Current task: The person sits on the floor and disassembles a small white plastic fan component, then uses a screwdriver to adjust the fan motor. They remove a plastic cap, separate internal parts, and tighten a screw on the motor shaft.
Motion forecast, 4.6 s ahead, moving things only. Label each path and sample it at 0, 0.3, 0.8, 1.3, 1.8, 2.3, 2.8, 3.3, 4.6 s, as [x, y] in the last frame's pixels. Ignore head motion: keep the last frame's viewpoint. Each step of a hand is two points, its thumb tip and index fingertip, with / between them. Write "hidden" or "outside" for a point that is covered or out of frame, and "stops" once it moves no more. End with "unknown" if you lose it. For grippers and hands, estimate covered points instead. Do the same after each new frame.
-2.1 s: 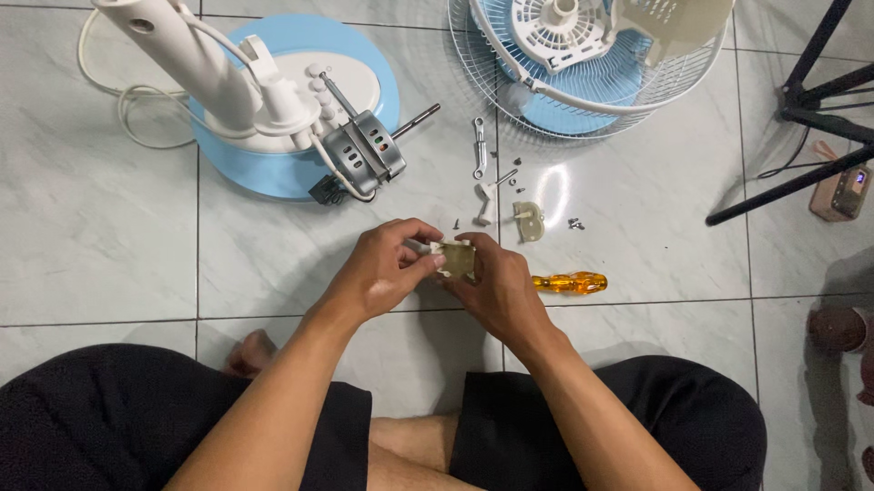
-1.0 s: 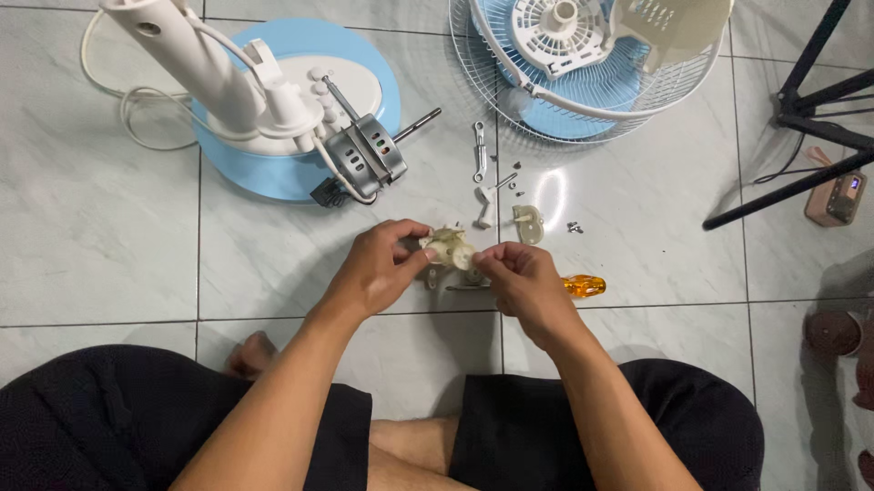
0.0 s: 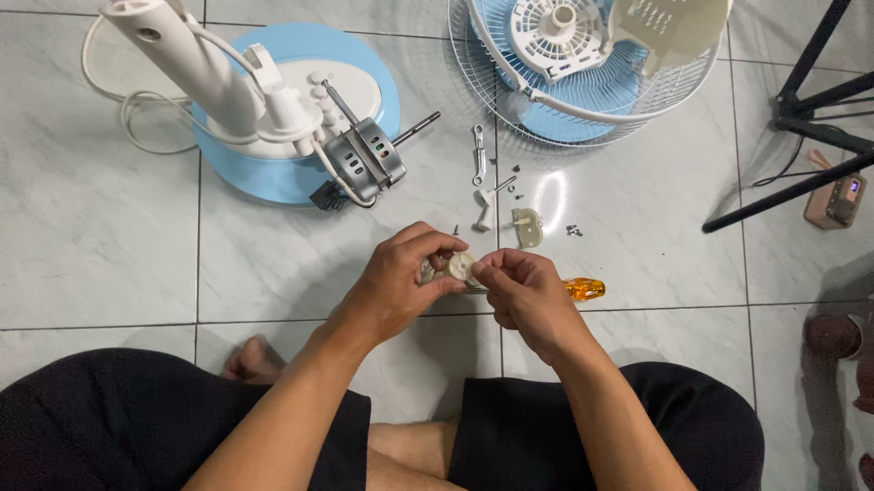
small white plastic gear: [462, 265] [460, 259] [459, 254] [464, 253] [462, 255] [458, 257] [470, 257] [489, 247] hidden
left hand: [464, 288]/[465, 251] [464, 282]/[464, 244] [464, 275]/[462, 237] [468, 273]/[467, 237] [468, 274]/[467, 238] [473, 271]/[469, 238] [471, 274]/[474, 239] [464, 251]/[457, 203] [346, 223]/[327, 211]
right hand: [479, 264]/[475, 275] [505, 261]/[496, 250] [504, 251]/[496, 240] [506, 246]/[501, 234] [476, 258]/[473, 250] [472, 261]/[469, 250] [481, 251]/[482, 240] [500, 254]/[501, 241] [453, 217]/[461, 193]

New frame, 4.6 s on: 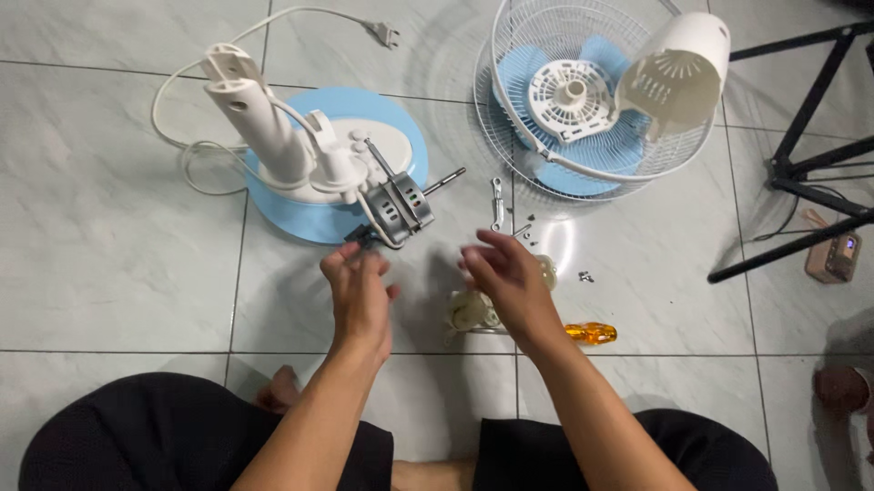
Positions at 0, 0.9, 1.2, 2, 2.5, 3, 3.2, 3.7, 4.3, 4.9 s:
silver fan motor: [397, 209] [419, 215] [433, 217] [420, 202] [393, 207] [330, 213] [315, 215] [312, 208] [333, 228] [369, 234]
white plastic motor bracket: [332, 160] [344, 175] [340, 155] [338, 140] [332, 124] [340, 108] [335, 107] [334, 94] [333, 104] [338, 113]
small black wired capacitor: [361, 236] hidden hidden hidden hidden [433, 284] [410, 289] [408, 284] [404, 295] [427, 267]
left hand: [375, 258]/[356, 247] [363, 226]/[390, 219] [370, 233]/[397, 206] [425, 280]/[372, 197] [377, 249]/[390, 192] [249, 222]/[342, 185] [237, 204]/[336, 212] [235, 211]/[352, 182] [246, 229]/[337, 189] [307, 267]/[363, 179]
right hand: [471, 255]/[477, 234] [411, 229]/[445, 207] [402, 242]/[475, 201] [372, 238]/[487, 168] [364, 247]/[434, 216] [387, 316]/[447, 268] [433, 291]/[474, 235] [404, 304]/[416, 270] [416, 279]/[419, 236] [366, 303]/[402, 188]

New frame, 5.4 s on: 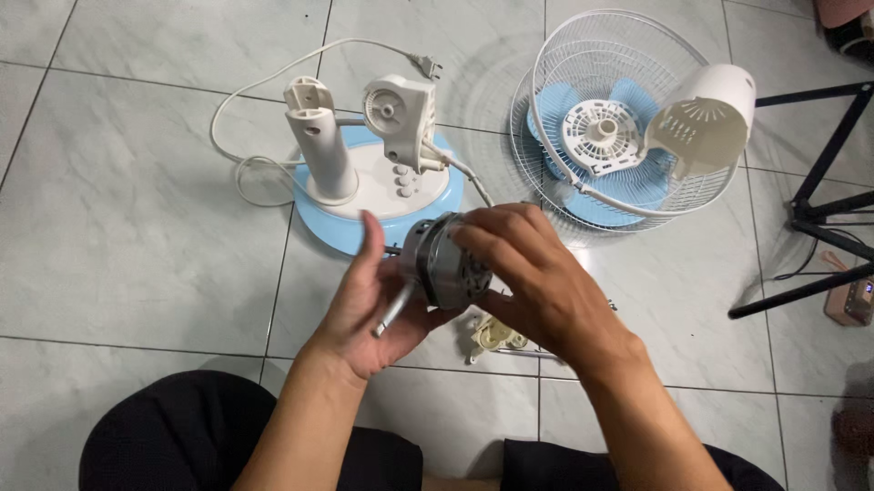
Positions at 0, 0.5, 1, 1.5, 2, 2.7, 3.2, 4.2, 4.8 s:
orange-handled screwdriver: [546, 355] [546, 355] [571, 351] [604, 335] [602, 289] [610, 277] [596, 279] [579, 269] [579, 257]
white plastic motor bracket: [403, 120] [369, 110] [377, 137] stops
small black wired capacitor: [492, 221] [506, 172] [492, 192] [489, 178] [505, 189] [511, 233] [509, 240] [496, 260] [497, 266]
left hand: [355, 216]/[458, 238] [387, 227]/[452, 228] [407, 229]/[457, 228] [403, 232]/[458, 219] [406, 228]/[456, 212] [412, 228]/[453, 220] [425, 234]/[456, 222] [431, 239]/[449, 223] [426, 236]/[451, 231]
right hand: [468, 292]/[453, 233] [523, 280]/[545, 233] [568, 365]/[562, 327] [595, 344]/[587, 334] [607, 313]/[596, 271] [625, 295]/[608, 263] [611, 290]/[594, 262] [588, 280]/[579, 261] [579, 275]/[586, 250]

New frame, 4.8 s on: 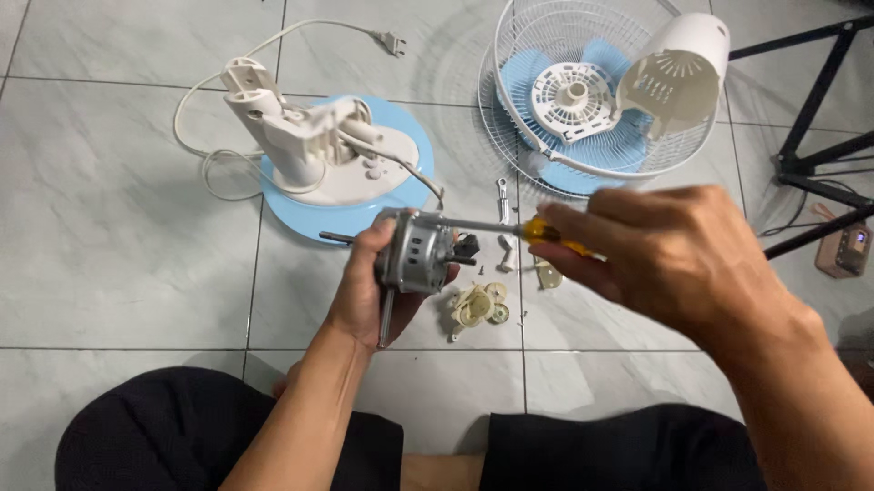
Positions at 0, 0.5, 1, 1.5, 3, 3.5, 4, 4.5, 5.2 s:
orange-handled screwdriver: [535, 230] [514, 201] [499, 185] [498, 186] [541, 196] [532, 192] [525, 189] [521, 179] [516, 185]
small black wired capacitor: [466, 247] [480, 233] [473, 230] [474, 229] [461, 249] [460, 248] [458, 247] [455, 225] [454, 227]
right hand: [543, 249]/[549, 223] [688, 173]/[659, 159] [640, 167]/[630, 139] [666, 164]/[645, 116] [683, 179]/[674, 138] [668, 177]/[672, 129] [653, 152]/[656, 120] [660, 146]/[650, 113] [646, 145]/[643, 106]

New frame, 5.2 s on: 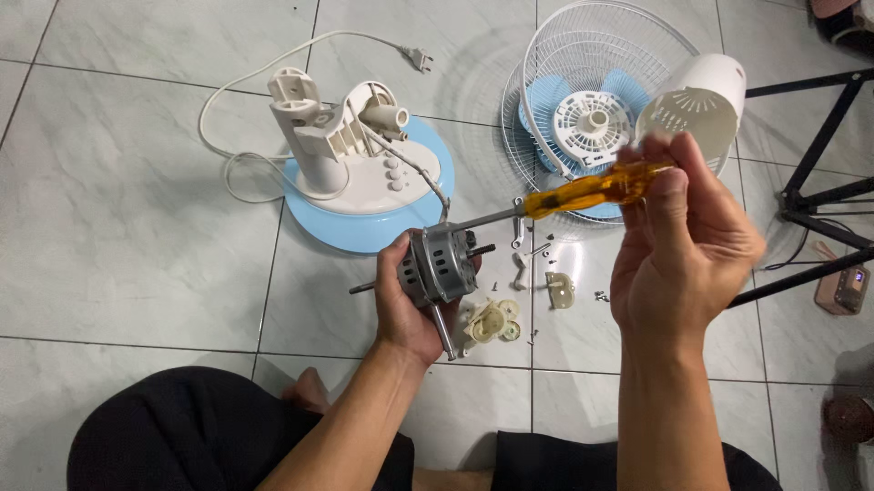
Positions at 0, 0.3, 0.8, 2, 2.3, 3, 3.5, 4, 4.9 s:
right hand: [675, 176]/[673, 139] [673, 168]/[669, 133] [676, 168]/[656, 139] [687, 176]/[667, 141] [689, 177]/[671, 130] [683, 170]/[666, 134] [685, 176]/[665, 130] [680, 188]/[665, 134] [655, 193]/[652, 142]

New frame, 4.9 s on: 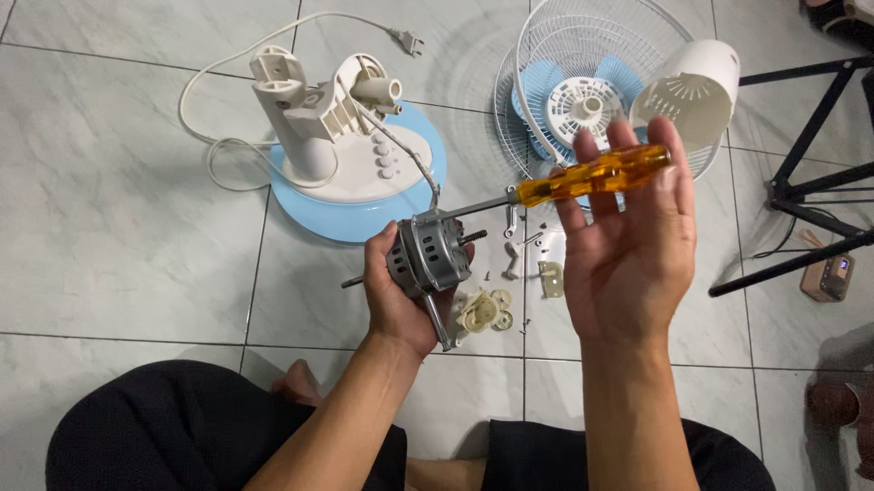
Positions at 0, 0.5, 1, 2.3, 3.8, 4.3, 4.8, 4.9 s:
silver fan motor: [427, 254] [435, 257] [432, 259] [424, 253] [397, 248] [362, 236] [375, 240] [372, 239]
orange-handled screwdriver: [537, 192] [548, 210] [553, 197] [589, 289] stops
white plastic motor bracket: [350, 97] [350, 97] [350, 97] [350, 97] [353, 105] [334, 92] stops
small metal motor screw: hidden [432, 223] [436, 211] hidden [472, 200] [416, 209] [431, 221] [431, 221]
left hand: [386, 223]/[432, 218] [398, 223]/[425, 224] [395, 228]/[438, 226] [387, 227]/[414, 220] [360, 224]/[395, 211] [317, 218]/[360, 200] [334, 219]/[371, 207] [333, 219]/[369, 208]
right hand: [659, 185]/[655, 132] [600, 205]/[598, 184] [584, 198]/[574, 180] [572, 247]/[582, 243] [482, 200]/[483, 205] [435, 201]/[426, 212] [447, 219]/[449, 218] [457, 209]/[457, 209]

